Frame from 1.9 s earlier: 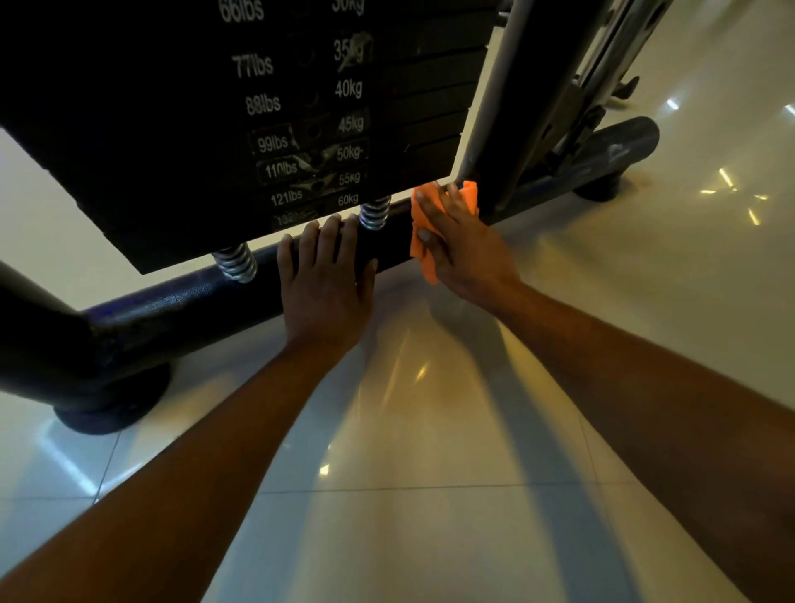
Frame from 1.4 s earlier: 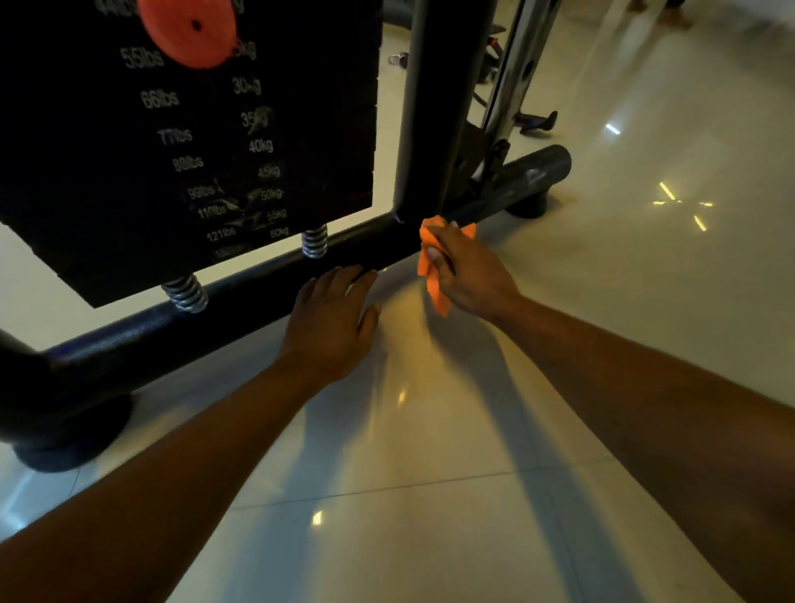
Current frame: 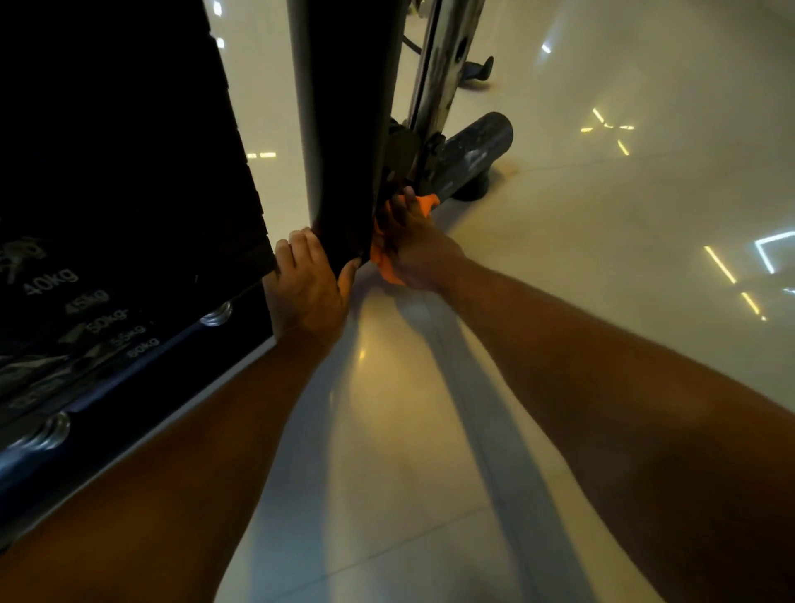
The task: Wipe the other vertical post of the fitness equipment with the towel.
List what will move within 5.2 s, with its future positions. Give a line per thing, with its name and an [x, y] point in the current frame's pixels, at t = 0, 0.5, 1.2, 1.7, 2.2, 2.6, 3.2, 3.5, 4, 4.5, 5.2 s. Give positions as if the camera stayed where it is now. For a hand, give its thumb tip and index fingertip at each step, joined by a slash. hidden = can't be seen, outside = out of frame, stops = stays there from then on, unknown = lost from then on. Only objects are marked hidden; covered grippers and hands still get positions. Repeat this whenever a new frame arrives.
orange towel: [400, 236] [399, 221] [399, 221] [486, 216] [454, 187] [476, 166] [476, 155] [463, 166] [482, 148] [495, 140] [499, 133]
left hand: [351, 259]/[293, 241] [349, 259]/[293, 241] [353, 256]/[297, 238] [427, 259]/[398, 237] [428, 189]/[407, 174] [419, 205]/[393, 178] [426, 202]/[389, 181] [431, 199]/[390, 179] [475, 232]/[461, 196] [465, 169]/[446, 142] [465, 163]/[446, 141]
right hand: [379, 238]/[376, 210] [379, 238]/[374, 201] [397, 254]/[371, 204] [478, 221]/[465, 186] [445, 193]/[443, 154] [463, 176]/[469, 143] [464, 165]/[452, 137] [451, 181]/[433, 154] [471, 154]/[459, 129] [488, 138]/[470, 122] [491, 119]/[478, 115]

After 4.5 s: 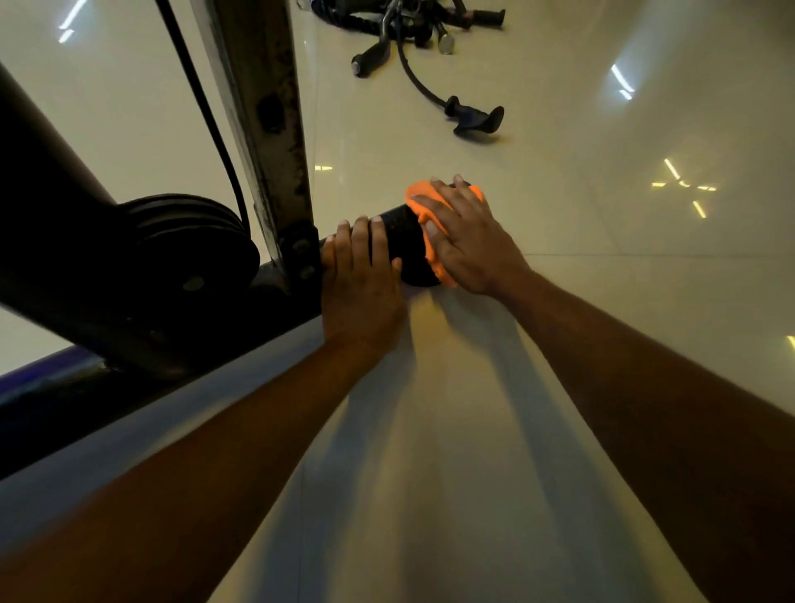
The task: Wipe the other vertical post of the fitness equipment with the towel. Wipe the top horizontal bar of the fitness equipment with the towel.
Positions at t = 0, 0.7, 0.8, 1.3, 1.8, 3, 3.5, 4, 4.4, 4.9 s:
orange towel: [442, 224] [458, 213] [441, 215] [433, 219] [450, 217] [654, 548] hidden hidden hidden hidden
left hand: [392, 258]/[370, 219] [393, 250]/[374, 216] [394, 250]/[376, 216] [392, 249]/[377, 218] [390, 259]/[374, 219] [364, 508]/[347, 381] unknown
right hand: [428, 222]/[415, 194] [441, 195]/[436, 184] [419, 209]/[410, 195] [418, 217]/[407, 199] [435, 206]/[428, 187] [635, 529]/[561, 418] unknown

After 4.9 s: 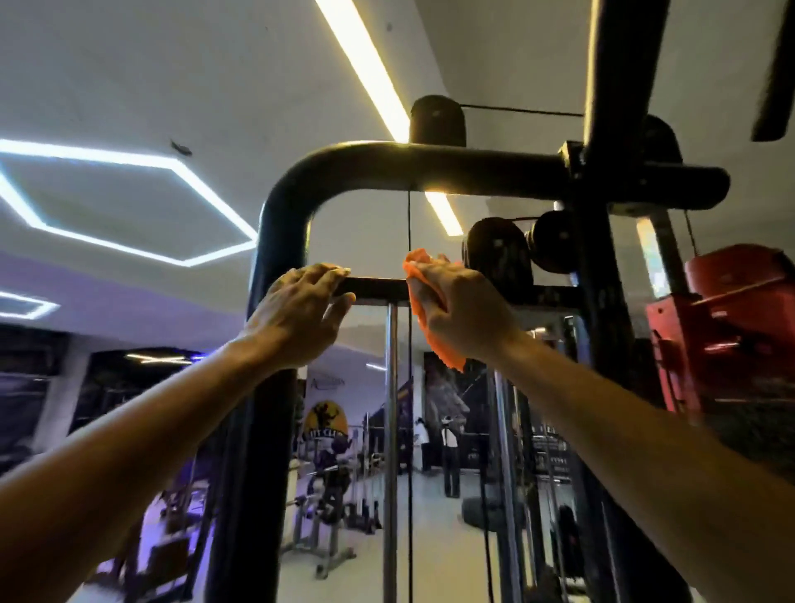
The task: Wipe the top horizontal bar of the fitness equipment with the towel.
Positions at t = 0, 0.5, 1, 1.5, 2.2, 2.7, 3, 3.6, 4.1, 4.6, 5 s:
orange towel: [435, 302] [357, 287] [331, 288] [342, 290] [464, 293] [465, 298] [530, 292] [527, 251] [519, 251] [520, 265] [558, 288]
left hand: [349, 296]/[345, 270] [296, 289]/[302, 262] [285, 280]/[289, 249] [288, 285]/[297, 256] [375, 299]/[388, 267] [420, 308]/[429, 274] [445, 299]/[453, 270] [474, 259]/[476, 225] [474, 266]/[475, 236] [482, 271]/[480, 235] [504, 294]/[508, 255]
right hand: [414, 282]/[409, 263] [327, 285]/[336, 264] [293, 287]/[307, 268] [315, 298]/[318, 267] [445, 288]/[450, 263] [454, 306]/[450, 268] [510, 278]/[516, 248] [496, 239]/[506, 212] [494, 247]/[499, 216] [497, 271]/[501, 236] [536, 293]/[545, 258]

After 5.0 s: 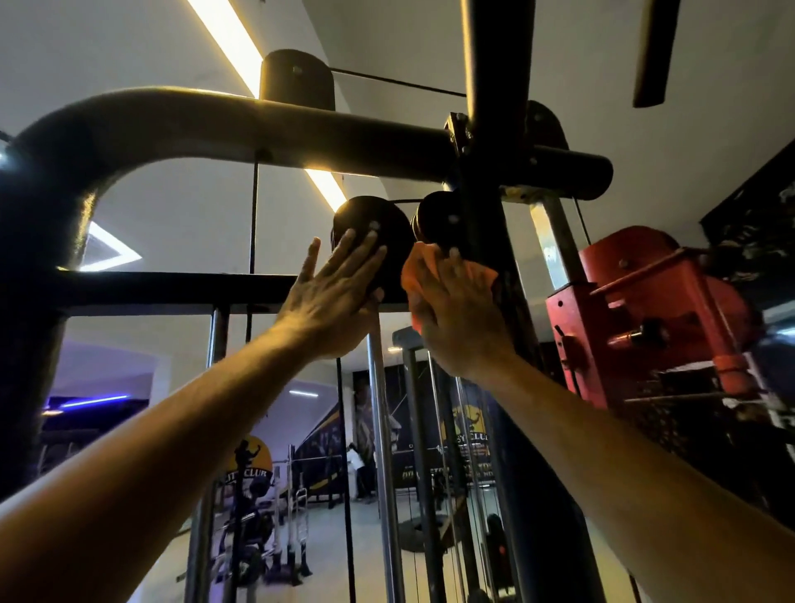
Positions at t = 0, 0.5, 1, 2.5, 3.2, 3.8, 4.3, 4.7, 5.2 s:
orange towel: [445, 279] [468, 284] [532, 268] [520, 306] [528, 360] [523, 369] [537, 422] [547, 449] [553, 491]
left hand: [377, 288]/[383, 240] [397, 290]/[401, 246] [447, 286]/[448, 248] [474, 305]/[472, 265] [469, 328]/[472, 294] [479, 350]/[487, 354] [495, 379]/[482, 362] [499, 397]/[486, 378] [506, 446]/[489, 418]
right hand: [418, 286]/[427, 242] [455, 299]/[457, 250] [514, 268]/[523, 231] [505, 320]/[517, 277] [513, 368]/[532, 322] [504, 385]/[524, 337] [521, 436]/[544, 386] [529, 457]/[554, 406] [535, 505]/[564, 452]

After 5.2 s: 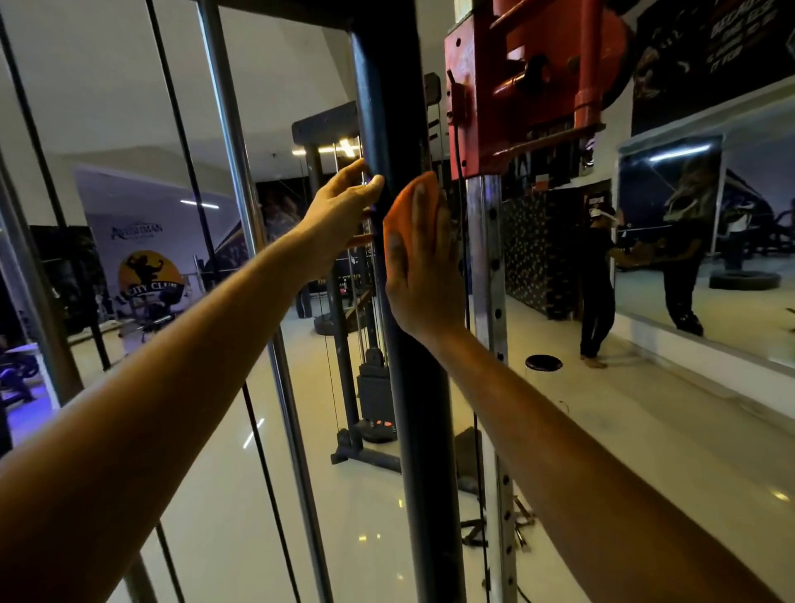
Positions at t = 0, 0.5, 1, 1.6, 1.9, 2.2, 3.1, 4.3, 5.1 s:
orange towel: [414, 223] [421, 309] [427, 352] [431, 386] [437, 475] [435, 433] [446, 543] [445, 533] [454, 568]
left hand: [378, 186]/[367, 165] [383, 235]/[373, 210] [389, 275]/[378, 256] [396, 332]/[381, 307] [403, 374]/[383, 343] [403, 398]/[388, 368] [406, 449]/[395, 422] [415, 476]/[406, 457] [420, 526]/[404, 502]
right hand: [396, 233]/[429, 189] [405, 318]/[440, 275] [408, 363]/[439, 321] [416, 399]/[445, 357] [421, 489]/[451, 446] [421, 442]/[451, 406] [426, 552]/[461, 512] [424, 556]/[456, 508] [433, 589]/[462, 539]

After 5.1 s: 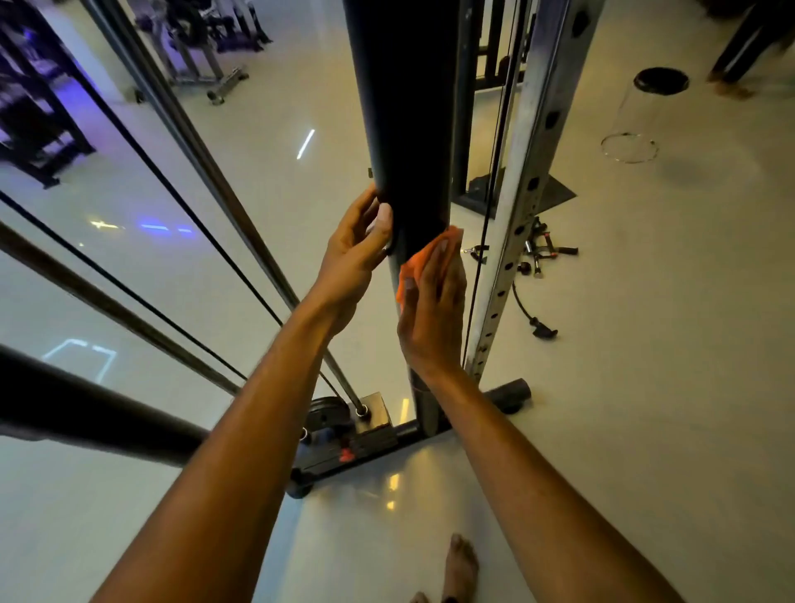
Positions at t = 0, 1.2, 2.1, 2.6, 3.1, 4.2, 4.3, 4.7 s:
orange towel: [429, 267] [429, 354] [424, 379] [431, 397] [428, 395] [430, 398] stops
left hand: [389, 214]/[379, 187] [402, 312]/[405, 294] [408, 350]/[408, 331] [409, 363]/[422, 356] [407, 364]/[414, 347] [409, 383]/[415, 367] [409, 386]/[415, 370] [415, 395]/[416, 379]
right hand: [401, 282]/[445, 240] [409, 367]/[439, 338] [412, 384]/[431, 369] [420, 404]/[436, 378] [417, 399]/[436, 387] [419, 400]/[439, 390] [417, 405]/[438, 398] [421, 408]/[439, 394]

